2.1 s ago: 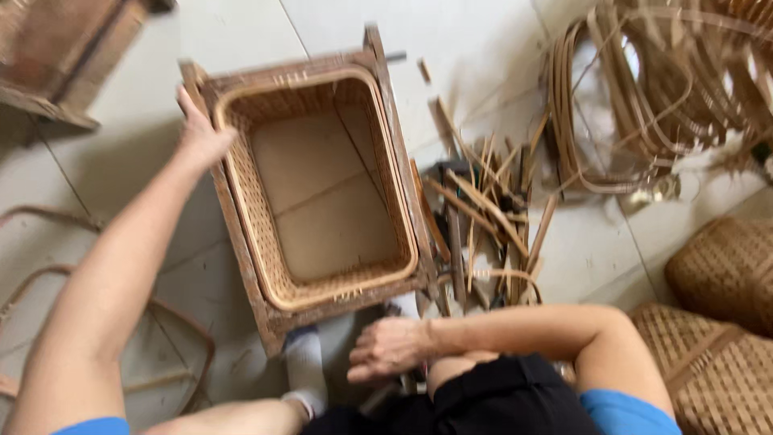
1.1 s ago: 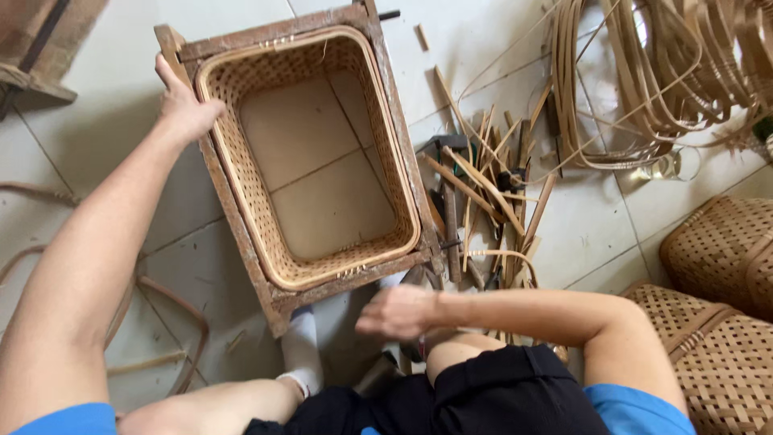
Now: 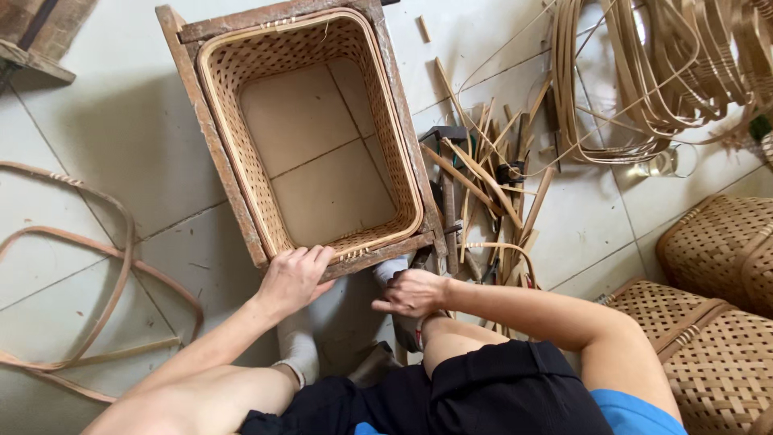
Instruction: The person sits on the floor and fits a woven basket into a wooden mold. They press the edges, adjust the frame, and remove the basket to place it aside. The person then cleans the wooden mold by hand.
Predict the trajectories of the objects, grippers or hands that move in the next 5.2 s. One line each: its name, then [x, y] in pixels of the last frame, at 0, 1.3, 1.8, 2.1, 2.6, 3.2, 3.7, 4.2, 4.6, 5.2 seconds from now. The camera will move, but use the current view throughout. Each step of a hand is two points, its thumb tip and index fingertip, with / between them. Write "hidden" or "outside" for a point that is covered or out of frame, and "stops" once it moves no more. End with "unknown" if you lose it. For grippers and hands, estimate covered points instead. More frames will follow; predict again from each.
rectangular wooden mold: [308, 143] [304, 134] [307, 137] [306, 140] [301, 149] [307, 153] [295, 143] [289, 142] [281, 144] [286, 149]
dark metal tube wrench: [405, 329] [403, 328] [405, 328] [405, 332] [417, 276] outside outside [397, 8] [391, 7] [395, 0]
left hand: [327, 283]/[324, 253] [325, 283]/[323, 249] [325, 282]/[322, 249] [326, 283]/[323, 251] [209, 149]/[189, 112] [184, 14]/[185, 33] [178, 11]/[187, 24] [183, 5]/[181, 22] [170, 14]/[175, 21] [174, 4]/[141, 4]
right hand: [387, 303]/[370, 298] [374, 303]/[368, 294] [370, 306]/[374, 299] [368, 307]/[387, 303] [399, 234]/[378, 255] [422, 5]/outside [367, 6]/outside [370, 5]/[369, 2] [364, 2]/[362, 2] outside

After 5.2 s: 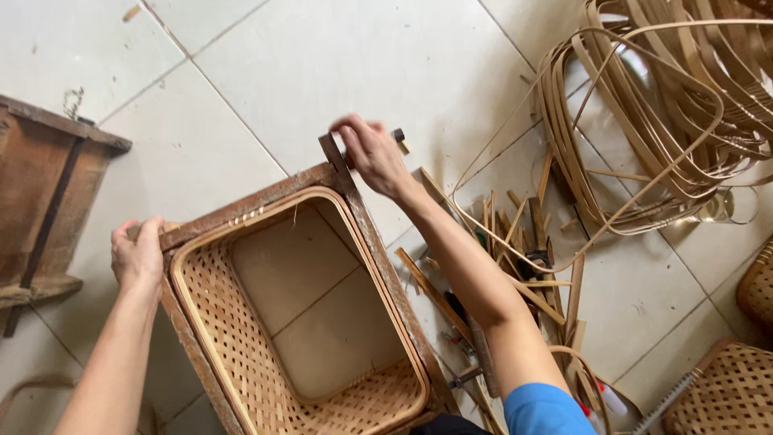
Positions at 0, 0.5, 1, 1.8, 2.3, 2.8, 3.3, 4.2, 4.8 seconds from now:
left hand: [159, 220]/[130, 224] [159, 220]/[142, 224] [155, 214]/[136, 219] [152, 219]/[132, 224] [150, 213]/[132, 223] [153, 219]/[137, 226] [148, 214]/[144, 230] [148, 222]/[122, 227] [149, 222]/[138, 232]
right hand: [344, 129]/[338, 127] [354, 158]/[343, 146] [355, 146]/[344, 134] [350, 136]/[340, 127] [347, 137]/[337, 128] [351, 172]/[344, 146] [367, 175]/[350, 154] [347, 143]/[344, 141] [346, 164]/[349, 164]

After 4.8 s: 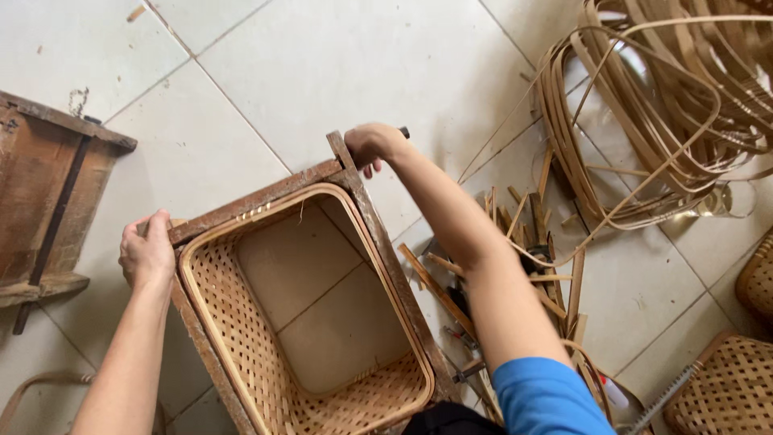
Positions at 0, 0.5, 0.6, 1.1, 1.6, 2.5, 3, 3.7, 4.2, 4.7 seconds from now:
right hand: [353, 161]/[355, 162] [378, 179]/[364, 159] [360, 153]/[354, 140] [361, 163]/[357, 150] [388, 189]/[365, 170] [356, 147]/[345, 131] [357, 138]/[346, 126] [359, 142]/[350, 123] [362, 137]/[346, 123] [356, 135]/[347, 118]

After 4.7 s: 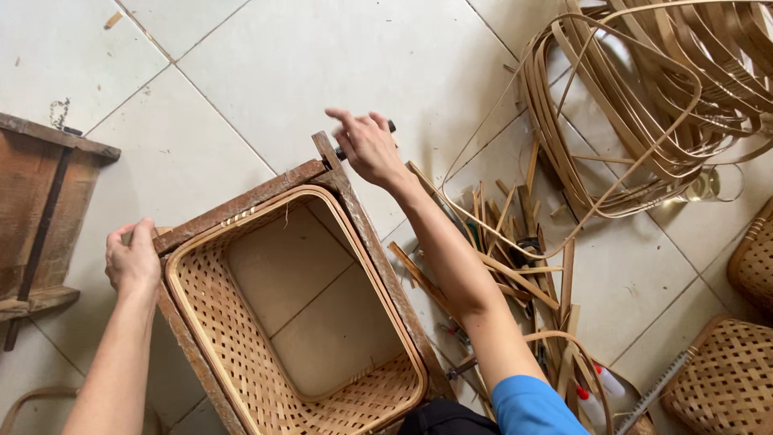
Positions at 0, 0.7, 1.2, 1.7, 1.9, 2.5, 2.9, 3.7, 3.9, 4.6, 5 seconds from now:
rectangular woven bamboo basket: [296, 319] [296, 319] [296, 319] [296, 319] [296, 319] [296, 319] [296, 319] [323, 324] stops
rectangular wooden mold: [296, 317] [299, 318] [305, 320] [318, 328] [301, 322] [326, 321] [313, 334] [309, 373] stops
dark metal tube wrench: [366, 139] [365, 141] [308, 87] [266, 149] [403, 180] [503, 355] hidden hidden hidden hidden hidden
wooden-handled knife: hidden hidden hidden hidden hidden hidden hidden outside outside [465, 431] [500, 418]
left hand: [151, 228]/[137, 235] [150, 230]/[132, 238] [154, 228]/[148, 231] [162, 240]/[166, 247] [177, 351]/[164, 327] outside outside outside outside outside outside
right hand: [340, 135]/[330, 119] [343, 138]/[335, 125] [319, 110]/[297, 93] [287, 177]/[257, 150] [397, 193]/[394, 162] [493, 340]/[491, 328] [485, 330]/[487, 313] outside outside outside outside/[445, 427]

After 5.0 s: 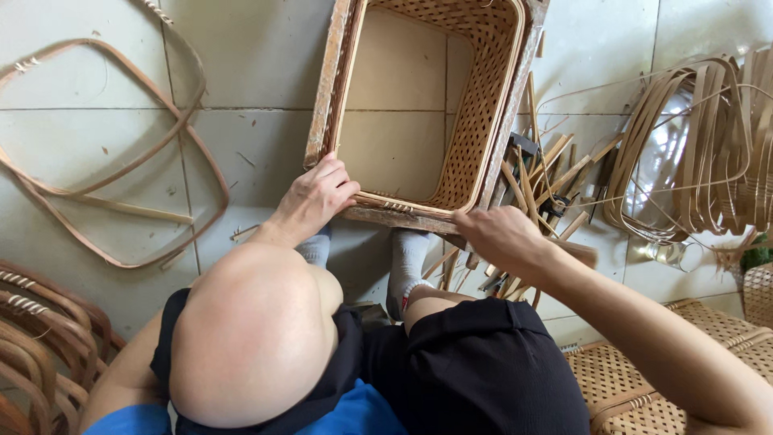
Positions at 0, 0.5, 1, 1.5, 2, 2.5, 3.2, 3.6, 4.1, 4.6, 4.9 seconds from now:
rectangular woven bamboo basket: [423, 87] [418, 107] [420, 102] [418, 96] [428, 87] [427, 89] [429, 83] [430, 81] [425, 75] [430, 67] [439, 71]
wooden-handled knife: [513, 236] outside outside outside [566, 31] [596, 174] stops
left hand: [352, 205]/[352, 193] [339, 141]/[328, 87] [335, 139]/[337, 82] [341, 131]/[342, 78] [387, 207]/[386, 196] [387, 208]/[385, 199] [390, 204]/[385, 198] [398, 200]/[407, 179] [399, 208]/[399, 194] [409, 200]/[407, 193] [375, 137]/[376, 111]
right hand: [469, 233]/[468, 220] [516, 2]/outside outside outside [474, 249]/[490, 203] [447, 246]/[466, 223] [452, 245]/[465, 224] [447, 242]/[471, 224] [443, 237]/[472, 212] [445, 237]/[463, 215] [447, 244]/[476, 226]

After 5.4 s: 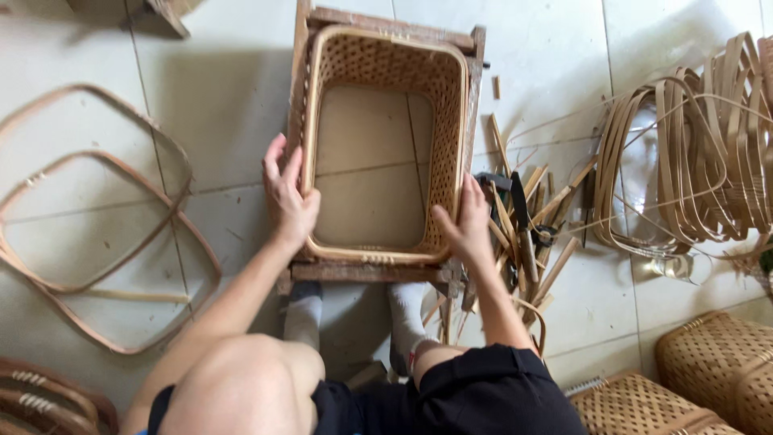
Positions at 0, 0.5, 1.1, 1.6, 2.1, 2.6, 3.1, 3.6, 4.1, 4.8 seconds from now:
rectangular woven bamboo basket: [384, 145] [390, 140] [389, 138] [390, 135] [388, 143] [381, 147] [424, 134] [416, 59] [427, 48] [460, 86]
left hand: [307, 189]/[300, 146] [306, 186]/[299, 140] [305, 177]/[295, 125] [314, 179]/[304, 126] [323, 185]/[305, 132] [306, 162]/[288, 105] [294, 198]/[264, 101] [245, 102]/[269, 54] [292, 162]/[272, 95] [316, 176]/[319, 104]
right hand: [448, 210]/[471, 174] [457, 209]/[469, 157] [468, 201]/[479, 149] [471, 199]/[481, 146] [471, 208]/[482, 149] [478, 198]/[484, 143] [549, 207]/[607, 154] [546, 159]/[547, 117] [471, 190]/[505, 146] [470, 248]/[471, 238]

